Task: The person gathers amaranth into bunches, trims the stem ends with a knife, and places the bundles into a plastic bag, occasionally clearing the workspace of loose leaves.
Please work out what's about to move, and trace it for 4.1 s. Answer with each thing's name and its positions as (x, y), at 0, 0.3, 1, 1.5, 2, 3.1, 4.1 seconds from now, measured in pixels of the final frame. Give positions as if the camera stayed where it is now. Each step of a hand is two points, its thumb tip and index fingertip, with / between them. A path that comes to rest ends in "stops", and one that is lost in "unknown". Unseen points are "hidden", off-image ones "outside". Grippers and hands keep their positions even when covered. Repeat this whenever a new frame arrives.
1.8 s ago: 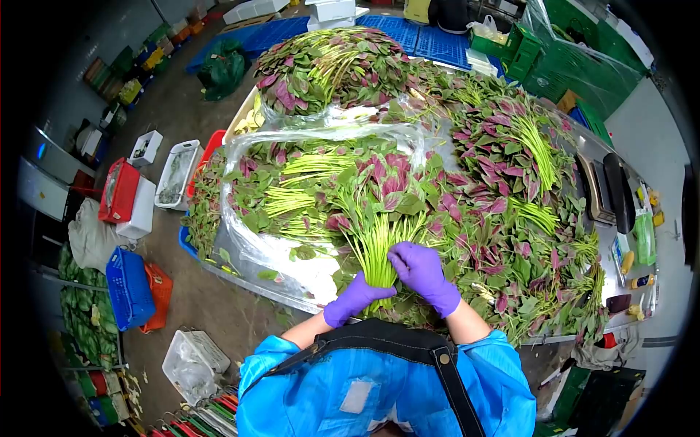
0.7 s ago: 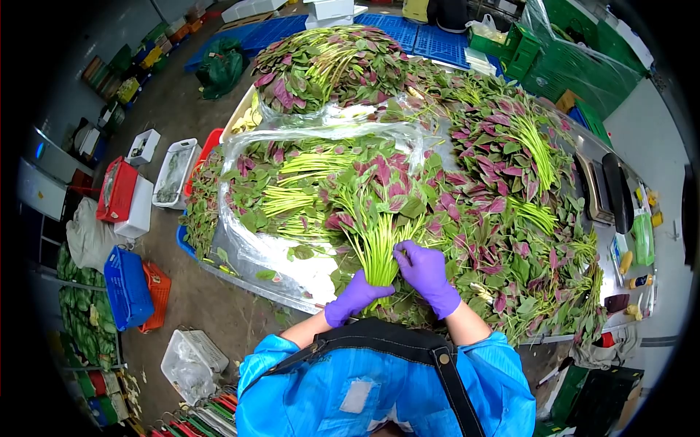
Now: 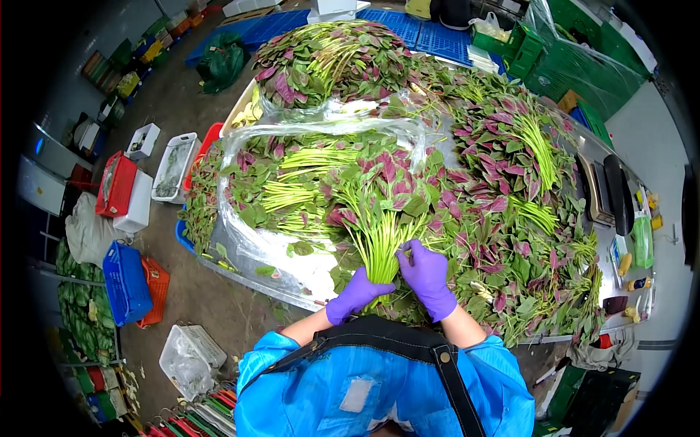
bunch of amaranth with green stems: (382, 222) (386, 224) (390, 225) (389, 225) (379, 217) (524, 133) (517, 140)
left hand: (395, 288)/(391, 272) (394, 290)/(391, 275) (397, 293)/(395, 278) (395, 291)/(394, 277) (401, 276)/(398, 255) (434, 255)/(431, 244) (382, 254)/(381, 243)
right hand: (400, 254)/(406, 248) (396, 265)/(401, 267) (399, 252)/(403, 246) (394, 273)/(393, 265) (425, 283)/(432, 250) (543, 130)/(537, 114) (368, 182)/(355, 167)

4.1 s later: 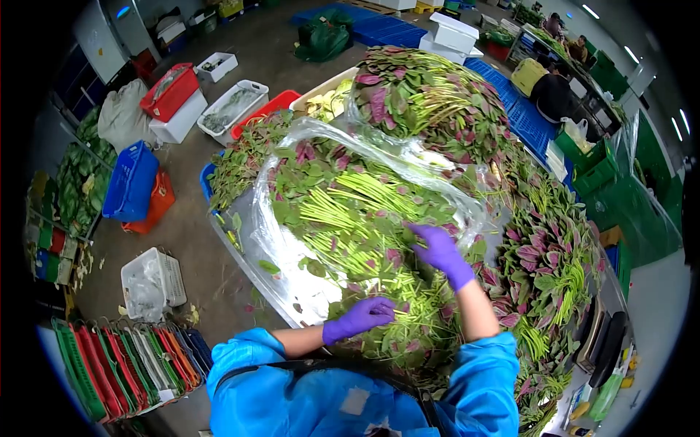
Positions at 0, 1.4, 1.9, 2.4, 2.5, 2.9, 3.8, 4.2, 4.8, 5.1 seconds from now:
bunch of amaranth with green stems: (377, 198) (397, 190) (362, 211) (379, 206) (387, 205) (366, 224) (311, 285) (365, 322) stops
curved knife with pale handle: hidden hidden hidden hidden hidden hidden hidden (451, 377) (416, 359) (411, 352)
left hand: (390, 320)/(394, 308) (334, 267)/(337, 258) (329, 265)/(332, 258) (329, 266)/(331, 258) (330, 262)/(332, 251) (364, 227)/(372, 206) (323, 292)/(329, 269) (388, 349)/(388, 343) (396, 345)/(394, 336) (396, 346)/(396, 329)
right hand: (414, 248)/(410, 226) (392, 193)/(403, 181) (347, 218)/(352, 203) (368, 211)/(371, 191) (378, 209)/(378, 190) (361, 228)/(369, 205) (452, 348)/(467, 337) (447, 387)/(455, 378) (410, 366)/(425, 357) (406, 361)/(420, 352)

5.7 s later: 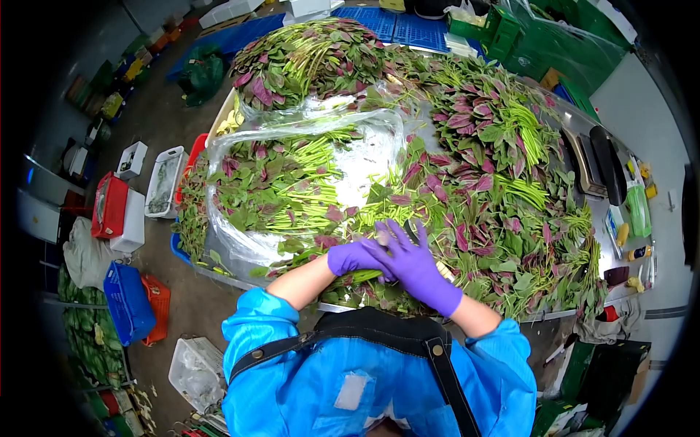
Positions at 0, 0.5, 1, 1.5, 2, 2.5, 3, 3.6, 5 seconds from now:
bunch of amaranth with green stems: (350, 268) (387, 228) (400, 209) (356, 283) (388, 279) (339, 249) (348, 256) (344, 258) (361, 268)
left hand: (391, 274)/(394, 269) (287, 179)/(277, 159) (303, 183)/(310, 160) (339, 245)/(357, 253) (366, 313)/(374, 297) (326, 275)/(335, 279) (334, 283)/(347, 267) (330, 288)/(346, 267) (350, 302)/(353, 274)
right hand: (391, 259)/(377, 232) (447, 249)/(442, 236) (455, 238)/(453, 224) (441, 268)/(432, 258) (443, 254)/(437, 245) (420, 248)/(419, 248) (389, 247)/(390, 242) (417, 228)/(422, 225) (361, 269)/(381, 225)

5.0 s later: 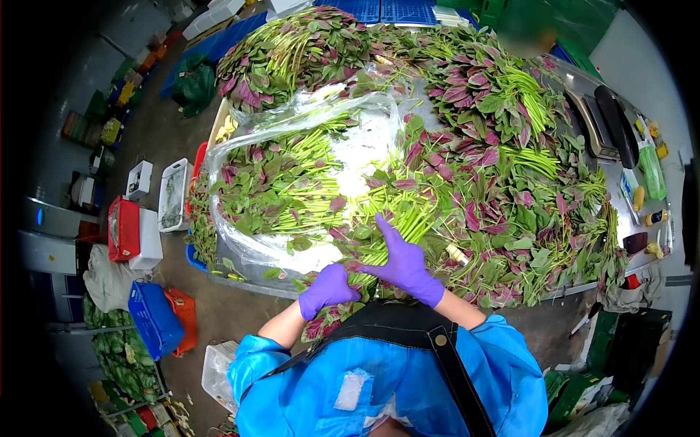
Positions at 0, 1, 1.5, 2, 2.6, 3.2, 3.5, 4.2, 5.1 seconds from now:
bunch of amaranth with green stems: (366, 262) (349, 276) (348, 273) (342, 277) (308, 268) (347, 213) (378, 206) (372, 207) (362, 224)
left hand: (360, 297)/(361, 267) (339, 292)/(352, 265) (328, 292)/(342, 263) (317, 292)/(328, 271) (292, 281)/(303, 267) (306, 210)/(293, 166) (365, 263)/(385, 263) (340, 253)/(350, 249) (367, 268)/(375, 262)
right hand: (366, 263)/(380, 217) (380, 269)/(367, 240) (432, 230)/(427, 218) (432, 226)/(432, 214) (393, 247)/(373, 196) (379, 286)/(365, 270) (373, 274)/(364, 269) (423, 257)/(412, 250) (370, 276)/(363, 266)

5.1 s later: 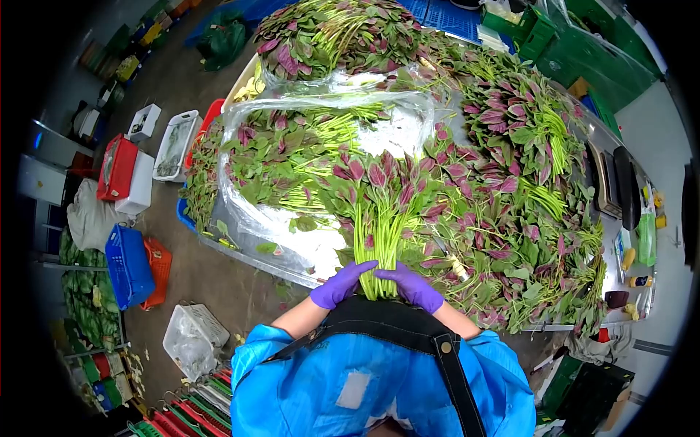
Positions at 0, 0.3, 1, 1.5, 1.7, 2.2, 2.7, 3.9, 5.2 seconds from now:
bunch of amaranth with green stems: (378, 219) (378, 219) (375, 215) (375, 216) (374, 217) (373, 220) (373, 219) (375, 217) (405, 153)
left hand: (374, 264)/(382, 259) (360, 259)/(373, 254) (379, 271)/(391, 256) (374, 276)/(381, 255) (371, 272)/(388, 254) (367, 261)/(385, 255) (372, 268)/(385, 256) (377, 273)/(387, 256) (437, 247)/(431, 223)
right hand: (376, 273)/(370, 262) (381, 274)/(373, 262) (363, 239)/(365, 204) (382, 273)/(382, 273) (428, 266)/(424, 258) (386, 241)/(395, 217) (379, 242)/(374, 208) (395, 253)/(392, 250) (409, 219)/(427, 194)

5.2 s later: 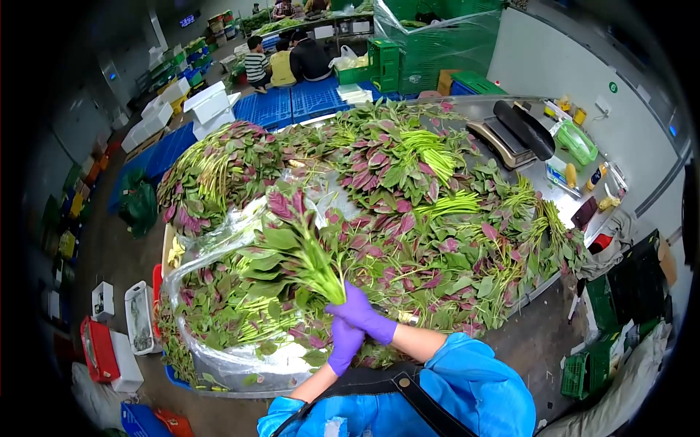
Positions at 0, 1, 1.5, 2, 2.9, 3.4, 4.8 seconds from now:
bunch of amaranth with green stems: (303, 257) (393, 154) stops
left hand: (364, 315)/(349, 300) (359, 294)/(357, 292) (361, 301)/(356, 294) (307, 332)/(305, 326) (249, 338)/(239, 329) (269, 364)/(263, 353) (239, 325)/(250, 310)
right hand: (326, 309)/(332, 280) (416, 137)/(409, 130) (418, 129)/(406, 110) (295, 305)/(276, 289) (247, 321)/(230, 290) (254, 322)/(227, 294) (255, 342)/(232, 318)

